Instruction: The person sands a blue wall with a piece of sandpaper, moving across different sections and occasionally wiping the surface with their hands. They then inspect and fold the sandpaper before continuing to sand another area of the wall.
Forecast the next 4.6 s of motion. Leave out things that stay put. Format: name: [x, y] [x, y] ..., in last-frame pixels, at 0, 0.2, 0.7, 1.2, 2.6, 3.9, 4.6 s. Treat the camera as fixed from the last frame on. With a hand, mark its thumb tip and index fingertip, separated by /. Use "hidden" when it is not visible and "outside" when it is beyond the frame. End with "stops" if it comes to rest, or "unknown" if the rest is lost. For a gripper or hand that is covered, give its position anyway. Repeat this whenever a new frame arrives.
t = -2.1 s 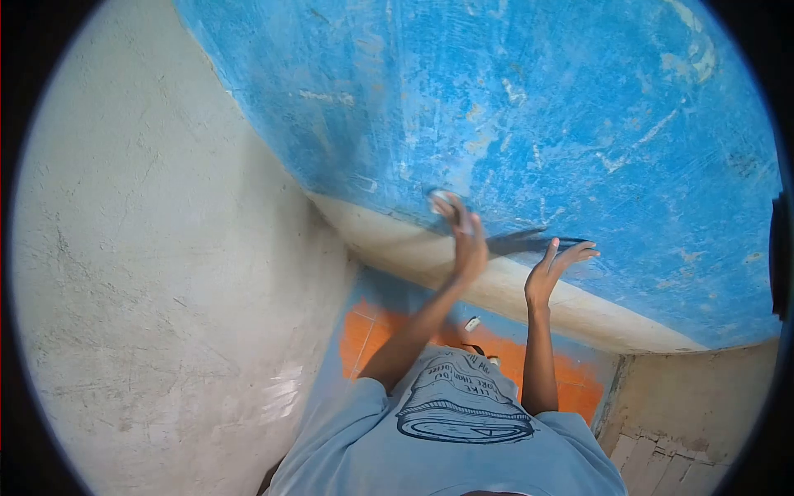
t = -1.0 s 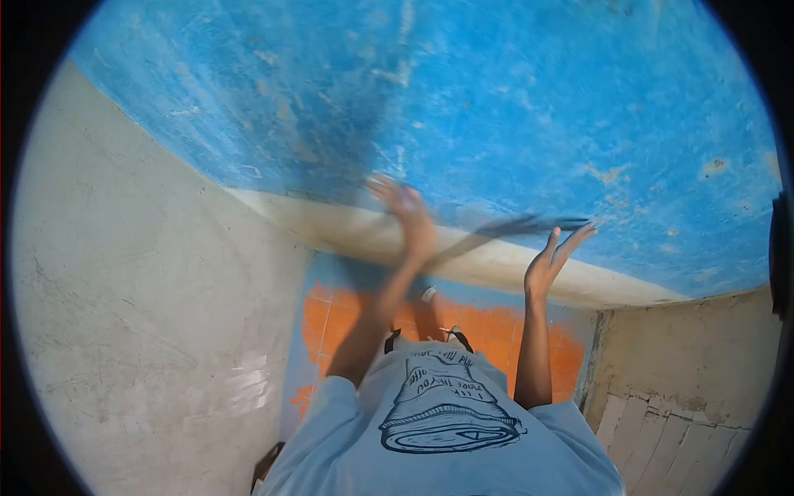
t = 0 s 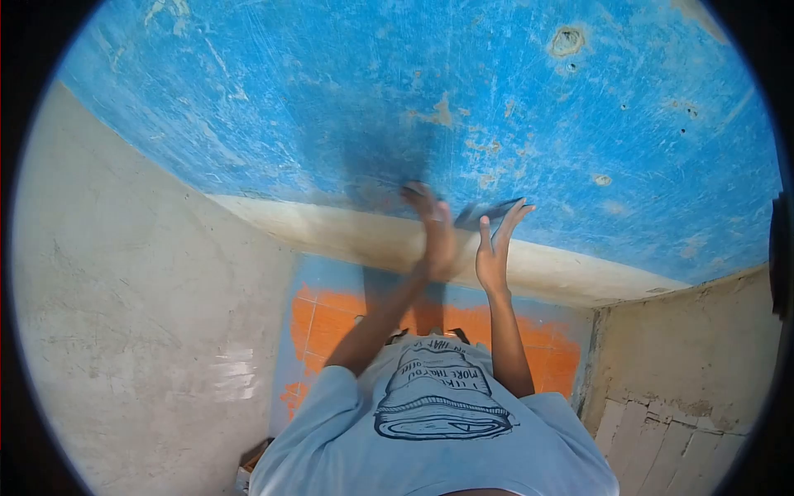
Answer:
reddish-brown sandpaper sheet: [422, 198] [276, 163] [266, 169] [227, 166] [242, 175] [226, 160] [399, 197]
left hand: [442, 202]/[413, 182] [296, 151]/[275, 156] [280, 161]/[259, 161] [236, 163]/[223, 161] [255, 177]/[246, 165] [250, 152]/[224, 155] [418, 195]/[391, 181]
right hand: [488, 215]/[525, 199] [485, 220]/[521, 201] [461, 206]/[501, 192] [349, 181]/[395, 160] [261, 177]/[303, 164] [423, 191]/[464, 194] [472, 208]/[518, 198]

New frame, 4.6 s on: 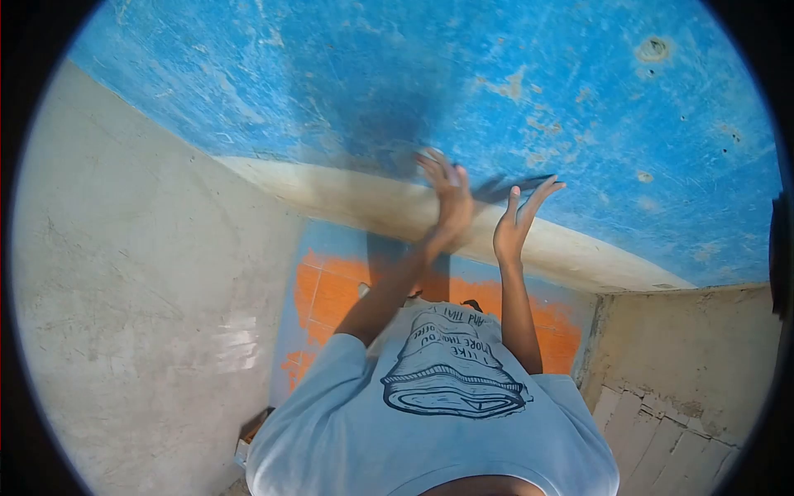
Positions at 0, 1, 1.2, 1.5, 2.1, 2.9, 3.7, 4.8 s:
reddish-brown sandpaper sheet: [437, 166] [452, 181] [318, 140] [423, 171] [263, 128] [263, 136] [318, 210] [328, 309]
left hand: [457, 165]/[428, 148] [471, 188]/[445, 167] [352, 131]/[318, 134] [443, 173]/[409, 159] [282, 119]/[263, 118] [276, 130]/[264, 124] [308, 202]/[327, 209] [317, 300]/[325, 295]
right hand: [522, 186]/[563, 182] [546, 201]/[573, 191] [540, 202]/[567, 191] [524, 183]/[561, 175] [424, 150]/[473, 141] [310, 134]/[358, 120] [342, 190]/[355, 181] [334, 314]/[337, 294]

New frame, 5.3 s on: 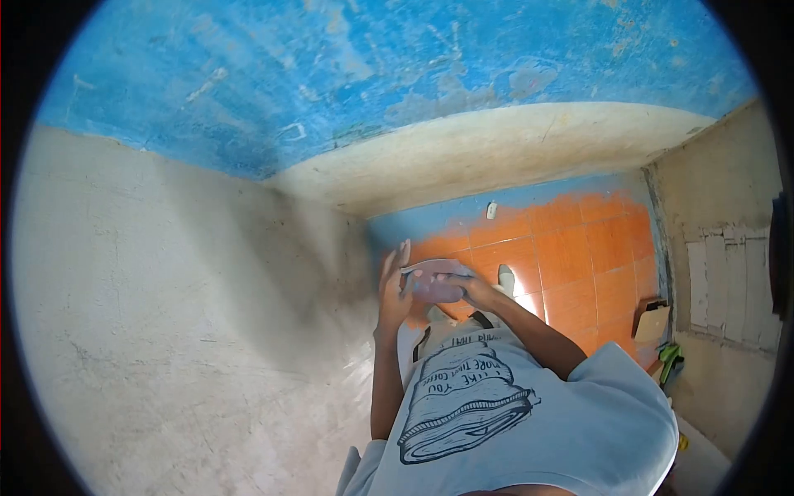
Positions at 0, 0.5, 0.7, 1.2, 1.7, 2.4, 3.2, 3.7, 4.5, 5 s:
reddish-brown sandpaper sheet: [435, 280] [379, 256] [417, 168] [362, 92] [376, 87] [483, 58] [473, 70] [383, 84] [350, 112] [409, 77]
left hand: [419, 271]/[407, 243] [336, 273]/[337, 256] [314, 217]/[308, 197] [282, 107]/[246, 105] [287, 109]/[247, 107] [289, 107]/[248, 111] [290, 105]/[250, 110] [293, 106]/[251, 109] [289, 118]/[258, 112] [294, 119]/[260, 113]
right hand: [443, 278]/[430, 270] [376, 259]/[376, 250] [410, 168]/[420, 146] [331, 98]/[370, 77] [350, 93]/[389, 72] [458, 46]/[496, 52] [447, 63]/[478, 63] [358, 97]/[378, 63] [346, 131]/[338, 100] [361, 85]/[390, 61]

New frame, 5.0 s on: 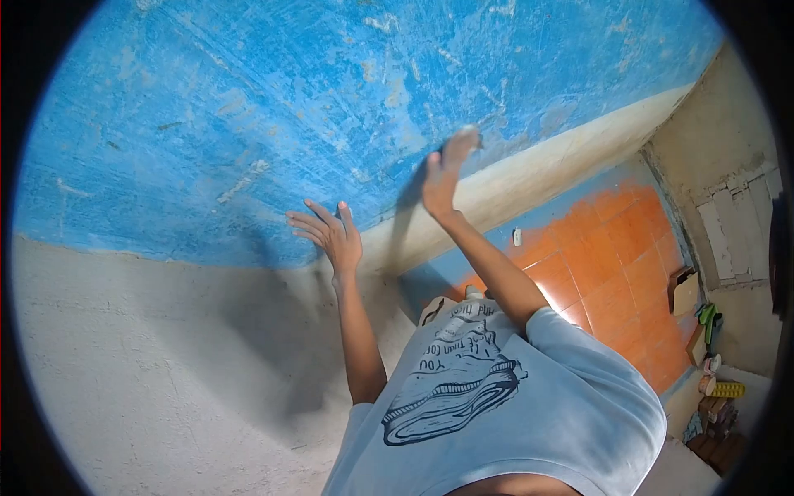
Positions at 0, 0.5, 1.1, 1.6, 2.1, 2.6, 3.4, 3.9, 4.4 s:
reddish-brown sandpaper sheet: [463, 143] [405, 182] [433, 154] [432, 155] [492, 128] [397, 187] [368, 208] [444, 152] [385, 194]
left hand: [343, 203]/[300, 201] [347, 206]/[301, 204] [354, 198]/[311, 202] [358, 203]/[314, 204] [361, 204]/[317, 202] [347, 212]/[306, 204] [335, 231]/[303, 219] [332, 236]/[302, 220] [335, 239]/[303, 223]
right hand: [414, 157]/[437, 127] [402, 211]/[397, 176] [411, 175]/[431, 137] [420, 176]/[425, 137] [445, 144]/[473, 117] [405, 193]/[407, 158] [376, 234]/[364, 201] [399, 175]/[419, 140] [390, 215]/[375, 190]

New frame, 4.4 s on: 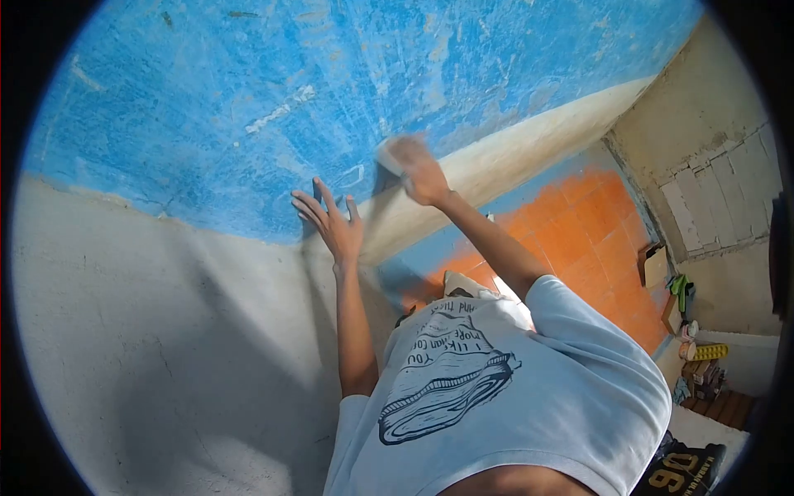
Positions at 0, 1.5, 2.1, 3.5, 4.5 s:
reddish-brown sandpaper sheet: [399, 154] [435, 118] [555, 88] [558, 162] [520, 237]
left hand: [348, 198]/[316, 180] [386, 180]/[344, 171] [438, 149]/[388, 149] [547, 163]/[539, 156] [520, 239]/[504, 226]
right hand: [403, 174]/[389, 150] [431, 136]/[442, 103] [546, 76]/[555, 81] [564, 156]/[554, 159] [524, 228]/[518, 205]

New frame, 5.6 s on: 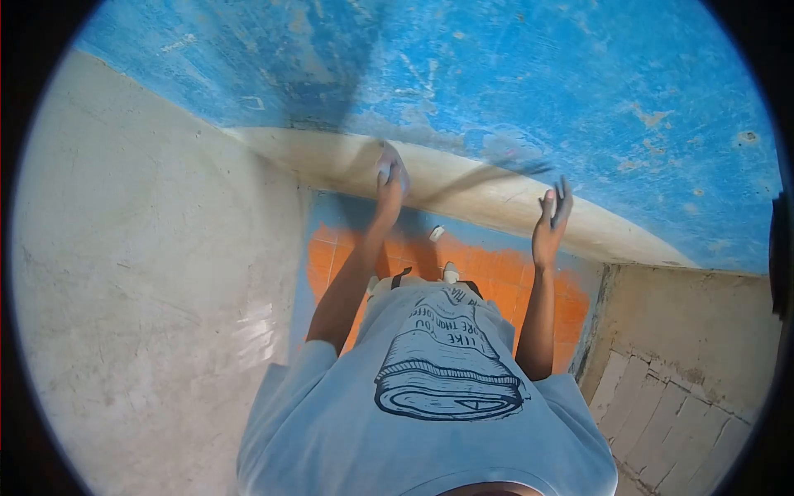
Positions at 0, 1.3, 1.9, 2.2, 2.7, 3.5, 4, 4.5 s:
reddish-brown sandpaper sheet: [390, 164] [453, 133] [332, 113] [237, 101] [217, 104] [262, 111] [275, 115] [262, 113]
left hand: [397, 163]/[392, 161] [486, 137]/[446, 116] [357, 114]/[328, 101] [255, 83]/[237, 89] [227, 88]/[214, 97] [273, 102]/[262, 101] [285, 109]/[273, 106] [272, 105]/[262, 101]
right hand: [549, 193]/[561, 178] [551, 157]/[578, 151] [420, 109]/[473, 106] [390, 115]/[438, 109] [365, 111]/[416, 109] [360, 111]/[412, 105] [368, 121]/[414, 105] [358, 124]/[405, 104]

